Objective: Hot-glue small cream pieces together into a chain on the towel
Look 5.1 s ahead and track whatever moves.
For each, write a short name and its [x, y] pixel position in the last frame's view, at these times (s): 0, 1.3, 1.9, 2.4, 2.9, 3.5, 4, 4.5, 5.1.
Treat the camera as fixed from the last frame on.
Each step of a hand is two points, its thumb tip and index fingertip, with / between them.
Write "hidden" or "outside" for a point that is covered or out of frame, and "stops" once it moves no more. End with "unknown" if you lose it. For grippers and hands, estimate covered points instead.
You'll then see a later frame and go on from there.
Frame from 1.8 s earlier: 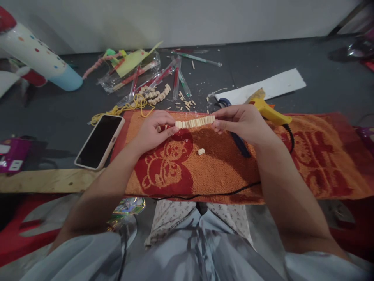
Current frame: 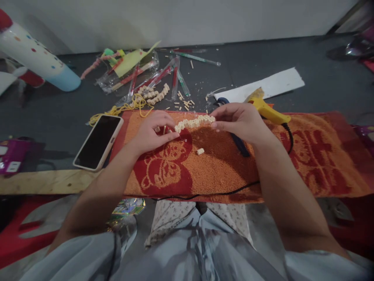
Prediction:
chain of glued cream pieces: [195, 123] [195, 132] [195, 133] [195, 133] [196, 137] [194, 133] [194, 130] [193, 121] [193, 119]
left hand: [181, 135]/[173, 132] [148, 126]/[159, 123] [154, 125]/[159, 121] [152, 125]/[158, 122] [152, 125]/[158, 121] [157, 121]/[165, 117] [182, 140]/[183, 131] [182, 129]/[176, 123] [182, 125]/[175, 121]
right hand: [207, 127]/[211, 119] [204, 134]/[210, 131] [203, 134]/[210, 130] [204, 135]/[211, 131] [207, 142]/[211, 136] [205, 133]/[206, 128] [204, 128]/[206, 127] [212, 117]/[210, 113] [209, 120]/[210, 115]

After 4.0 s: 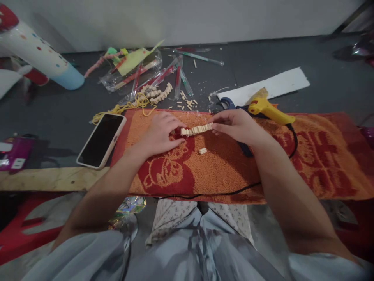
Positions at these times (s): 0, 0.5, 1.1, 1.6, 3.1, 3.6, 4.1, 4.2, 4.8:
chain of glued cream pieces: [197, 130] [196, 120] [196, 118] [196, 118] [196, 117] [195, 117] [196, 115] [196, 115] [194, 118]
left hand: [185, 140]/[185, 130] [185, 128]/[178, 122] [186, 124]/[178, 120] [184, 124]/[177, 124] [179, 117]/[175, 122] [176, 116]/[176, 121] [177, 116]/[176, 121] [177, 118]/[176, 118] [179, 124]/[179, 112]
right hand: [207, 128]/[209, 127] [216, 116]/[213, 112] [213, 119]/[214, 114] [212, 119]/[213, 112] [212, 119]/[213, 113] [214, 115]/[215, 112] [214, 115]/[216, 111] [214, 116]/[216, 110] [207, 127]/[209, 113]

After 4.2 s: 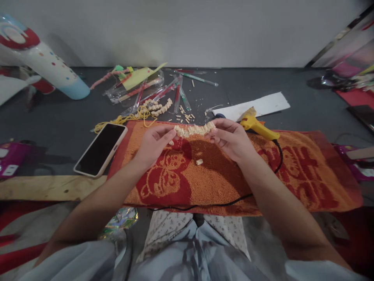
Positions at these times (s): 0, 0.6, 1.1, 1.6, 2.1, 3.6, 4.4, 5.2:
chain of glued cream pieces: [195, 130] [193, 132] [194, 135] [200, 153] [207, 156] [212, 156] [210, 154] [209, 149]
left hand: [178, 131]/[176, 131] [179, 136]/[179, 126] [180, 141]/[177, 133] [187, 148]/[187, 143] [193, 151]/[192, 144] [187, 145]/[191, 135] [191, 156]/[195, 156] [171, 150]/[167, 157]
right hand: [210, 131]/[212, 125] [204, 140]/[206, 128] [203, 141]/[205, 133] [195, 145]/[190, 145] [191, 154]/[193, 151] [203, 149]/[198, 144] [198, 148]/[197, 150] [205, 149]/[201, 148]

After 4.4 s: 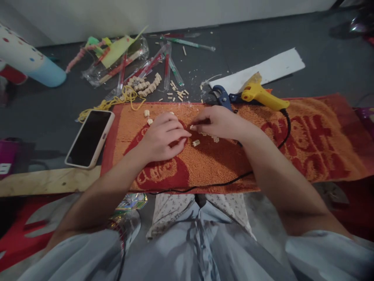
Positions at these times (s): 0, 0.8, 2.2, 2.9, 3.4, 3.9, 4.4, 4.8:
chain of glued cream pieces: [205, 133] [203, 127] [197, 123] stops
small cream stick bundle: [150, 122] [150, 122] [150, 122] [153, 117] [168, 116] [179, 128] [177, 122] [177, 124]
left hand: [184, 137]/[190, 137] [159, 132]/[156, 141] [150, 119]/[141, 127] [154, 122]/[153, 120] [168, 117]/[168, 114] [183, 136]/[179, 126] [178, 121]/[182, 117] [183, 127]/[183, 121]
right hand: [193, 128]/[192, 131] [200, 129]/[197, 129] [200, 126]/[194, 125] [200, 127]/[195, 126] [190, 121]/[189, 114] [182, 129]/[183, 133] [213, 89]/[215, 98] [216, 88]/[219, 95]

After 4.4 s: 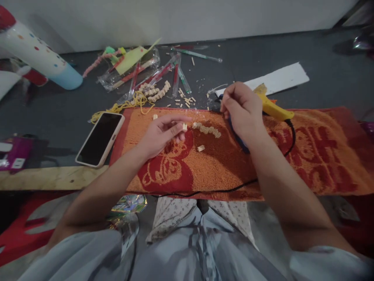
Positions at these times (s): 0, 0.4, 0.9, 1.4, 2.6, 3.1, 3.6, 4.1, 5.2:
chain of glued cream pieces: [207, 130] [207, 130] [205, 127] [200, 134] [203, 134] stops
small cream stick bundle: [185, 126] [184, 128] [186, 130] [186, 137] [187, 137] [187, 139] [187, 139] [188, 139] [185, 132]
left hand: [187, 126]/[190, 123] [191, 132]/[190, 126] [188, 131]/[190, 130] [186, 141]/[187, 134] [187, 140]/[187, 138] [188, 140]/[186, 139] [188, 140]/[186, 139] [188, 141]/[186, 140] [187, 135]/[185, 133]
right hand: [221, 98]/[222, 106] [222, 96]/[225, 103] [200, 132]/[201, 128] [199, 135]/[194, 136] [205, 136]/[195, 137] [207, 129]/[196, 130] [209, 125]/[200, 128] [209, 127]/[200, 128] [203, 127]/[198, 129]

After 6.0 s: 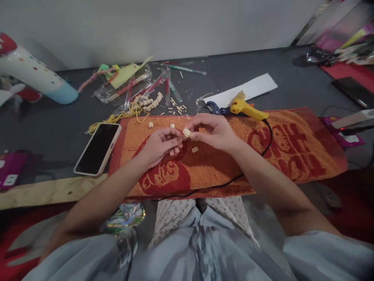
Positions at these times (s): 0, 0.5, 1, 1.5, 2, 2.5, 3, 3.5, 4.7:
yellow hot glue gun: [247, 109] [247, 109] [244, 105] [256, 94] [228, 115] [220, 127] stops
small cream stick bundle: [186, 133] [184, 138] [183, 135] [181, 132] stops
left hand: [188, 140]/[181, 138] [190, 139]/[185, 141] [186, 136]/[182, 138] [184, 134]/[180, 133] [179, 134]/[176, 133] stops
right hand: [187, 136]/[186, 132] [185, 142]/[182, 138] [243, 111]/[250, 105] [251, 97]/[251, 104] [228, 127]/[228, 138] [221, 140]/[223, 151] stops

